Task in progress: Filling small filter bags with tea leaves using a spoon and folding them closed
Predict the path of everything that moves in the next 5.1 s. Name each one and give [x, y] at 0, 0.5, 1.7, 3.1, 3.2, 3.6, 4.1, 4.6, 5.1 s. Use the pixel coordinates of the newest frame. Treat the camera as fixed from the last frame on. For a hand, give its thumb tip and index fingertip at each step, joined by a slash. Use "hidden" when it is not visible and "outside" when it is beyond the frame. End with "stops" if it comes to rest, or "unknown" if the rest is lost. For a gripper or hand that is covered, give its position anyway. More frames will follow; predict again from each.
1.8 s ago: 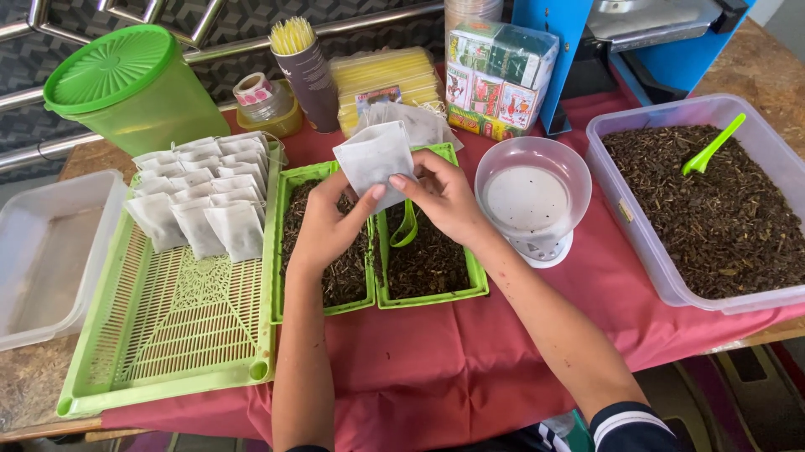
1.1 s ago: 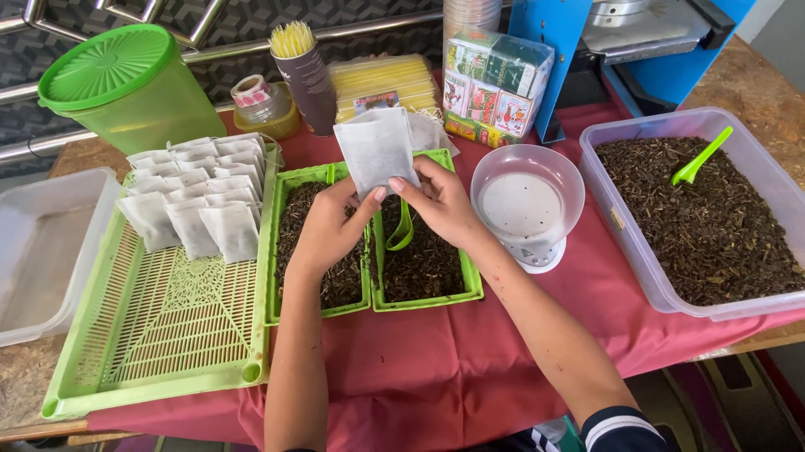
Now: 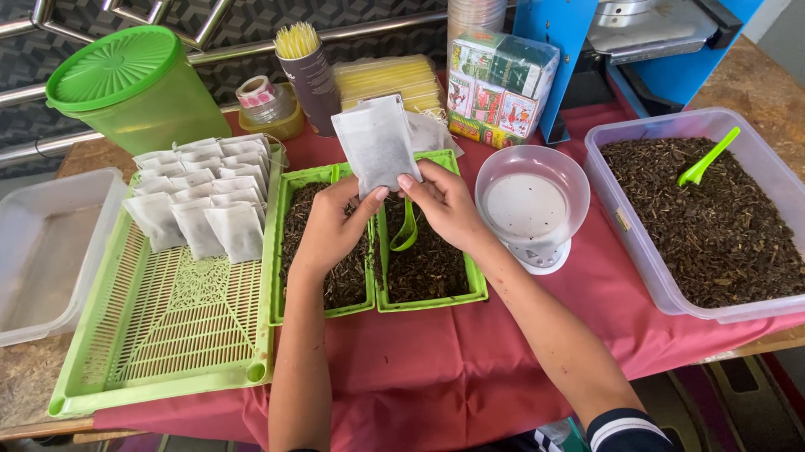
white filter bag filled with tea: [376, 147] [370, 153] [378, 156] [398, 170] [397, 172] [386, 178] [372, 164] [382, 158] [372, 167]
left hand: [387, 189]/[381, 208] [384, 188]/[374, 215] [399, 204]/[379, 201] [397, 197]/[382, 189] [402, 201]/[381, 187] [403, 202]/[382, 187] [378, 180]/[363, 174] [386, 190]/[373, 188] [374, 181]/[369, 174]
right hand: [405, 178]/[400, 187] [400, 185]/[400, 195] [382, 204]/[383, 159] [388, 191]/[393, 187] [388, 194]/[395, 188] [392, 197]/[400, 197] [388, 196]/[387, 180] [395, 187]/[392, 178] [387, 195]/[391, 188]

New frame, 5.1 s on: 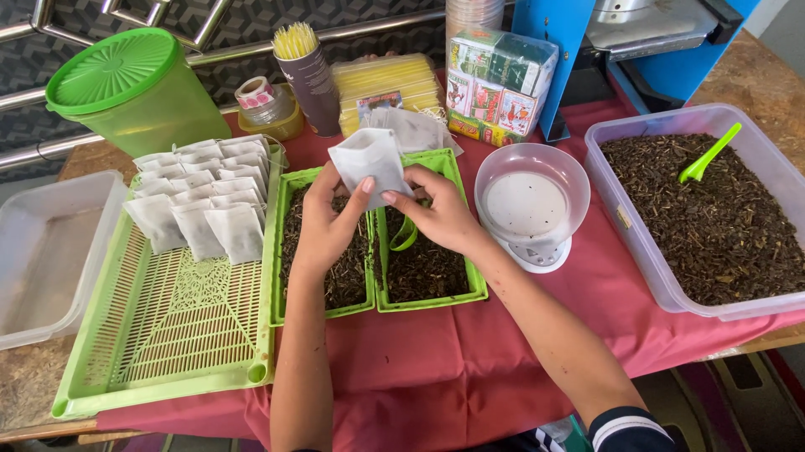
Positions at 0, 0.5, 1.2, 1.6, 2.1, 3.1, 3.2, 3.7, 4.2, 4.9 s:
white filter bag filled with tea: [370, 166] [359, 191] [369, 199] [366, 200] [366, 201] [388, 198] [392, 196] [382, 199] [386, 203] [397, 207]
left hand: [371, 179]/[367, 172] [355, 172]/[352, 179] [364, 174]/[356, 187] [363, 173]/[353, 190] [363, 176]/[351, 196] [381, 190]/[372, 201] [375, 189]/[367, 201] [369, 183]/[359, 198] [371, 186]/[363, 210] [374, 199]/[373, 195]
right hand: [385, 193]/[389, 186] [389, 230]/[392, 172] [560, 281]/[558, 259] [550, 284]/[553, 259] [593, 266]/[586, 245] [399, 182]/[403, 186] [406, 177]/[411, 185] [392, 187]/[393, 191] [395, 188]/[399, 194] [411, 184]/[412, 182]

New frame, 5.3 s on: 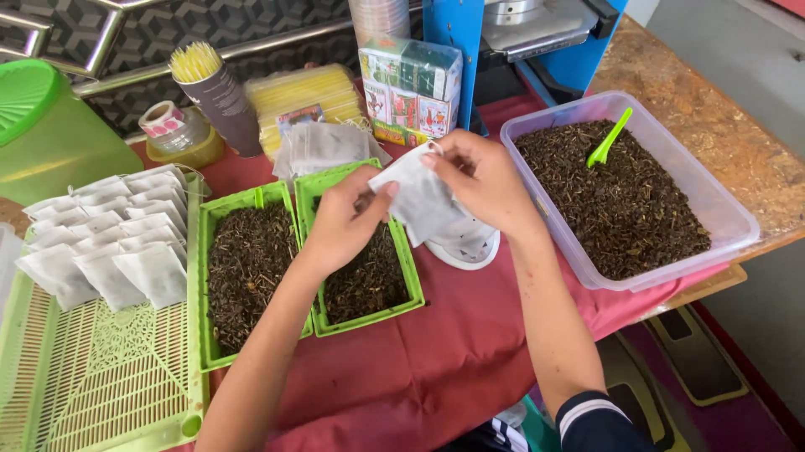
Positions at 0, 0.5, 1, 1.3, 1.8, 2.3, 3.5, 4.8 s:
white filter bag filled with tea: [419, 193] [445, 168] [439, 162] [441, 161] [441, 161] [441, 161] [436, 162] [328, 184]
left hand: [390, 191]/[397, 190] [425, 158]/[421, 160] [424, 169]/[418, 143] [396, 167]/[400, 144] [385, 181]/[392, 162] [381, 183]/[391, 166] [416, 150]/[414, 148] [333, 193]/[329, 194]
right hand: [431, 161]/[428, 157] [459, 144]/[459, 142] [478, 120]/[479, 124] [503, 114]/[494, 123] [502, 113]/[489, 130] [497, 118]/[487, 133] [494, 118]/[484, 131] [337, 184]/[331, 181]

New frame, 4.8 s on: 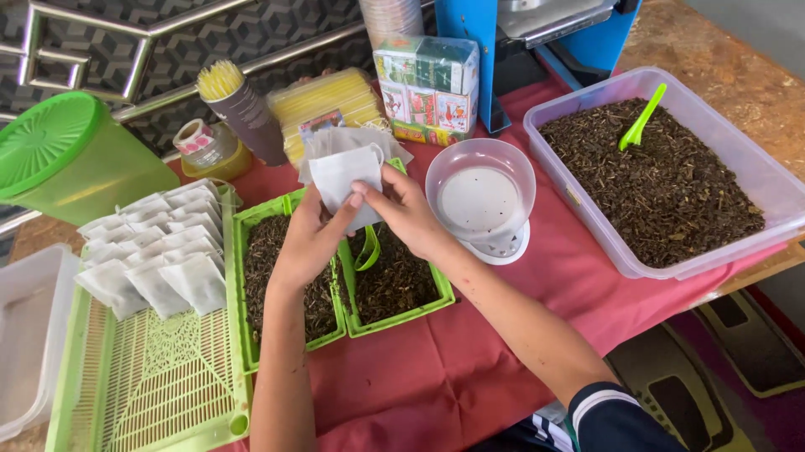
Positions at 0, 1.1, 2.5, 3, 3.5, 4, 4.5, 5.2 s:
white filter bag filled with tea: [348, 186] [344, 192] [353, 210] [356, 207] [358, 202] stops
left hand: [354, 194]/[350, 195] [351, 207]/[344, 232] [353, 204]/[348, 200] stops
right hand: [357, 185]/[351, 182] [369, 193]/[356, 191] [364, 204]/[363, 206] [368, 201]/[371, 202] [368, 197]/[373, 202] [361, 198]/[367, 202] [362, 197]/[366, 198] [361, 201]/[362, 191]

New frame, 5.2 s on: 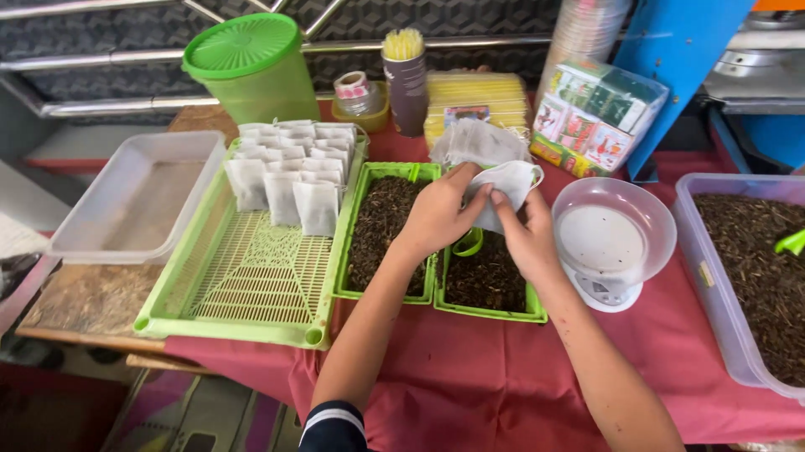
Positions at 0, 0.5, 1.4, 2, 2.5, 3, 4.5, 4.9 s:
white filter bag filled with tea: [502, 193] [465, 204] [264, 211] [204, 180] [230, 190] [233, 183] [242, 188] [242, 188]
left hand: [488, 193]/[483, 182] [440, 213]/[440, 205] [274, 223]/[261, 202] [205, 198]/[199, 194] [233, 206]/[225, 201] [239, 206]/[228, 201] [478, 189]/[465, 170] [488, 193]/[473, 173]
right hand: [497, 192]/[500, 183] [476, 221]/[483, 216] [274, 201]/[275, 200] [218, 170]/[228, 168] [242, 174]/[247, 171] [251, 170]/[251, 164] [474, 212]/[475, 202] [484, 198]/[486, 201]

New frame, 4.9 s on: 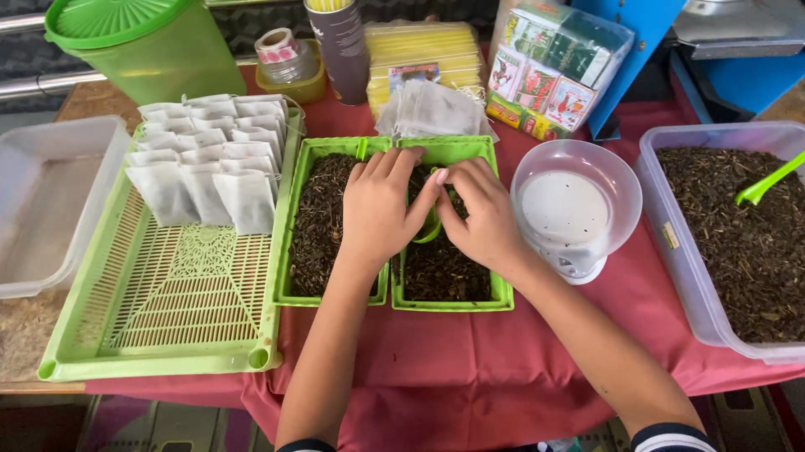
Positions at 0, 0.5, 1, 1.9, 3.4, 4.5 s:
left hand: [441, 179]/[423, 157] [451, 171]/[432, 149] [391, 162]/[378, 147] [373, 157]/[359, 143] stops
right hand: [437, 184]/[440, 187] [443, 179]/[444, 181] [438, 133]/[444, 123] [424, 127]/[434, 123] [434, 97]/[437, 99] [441, 113]/[444, 120]

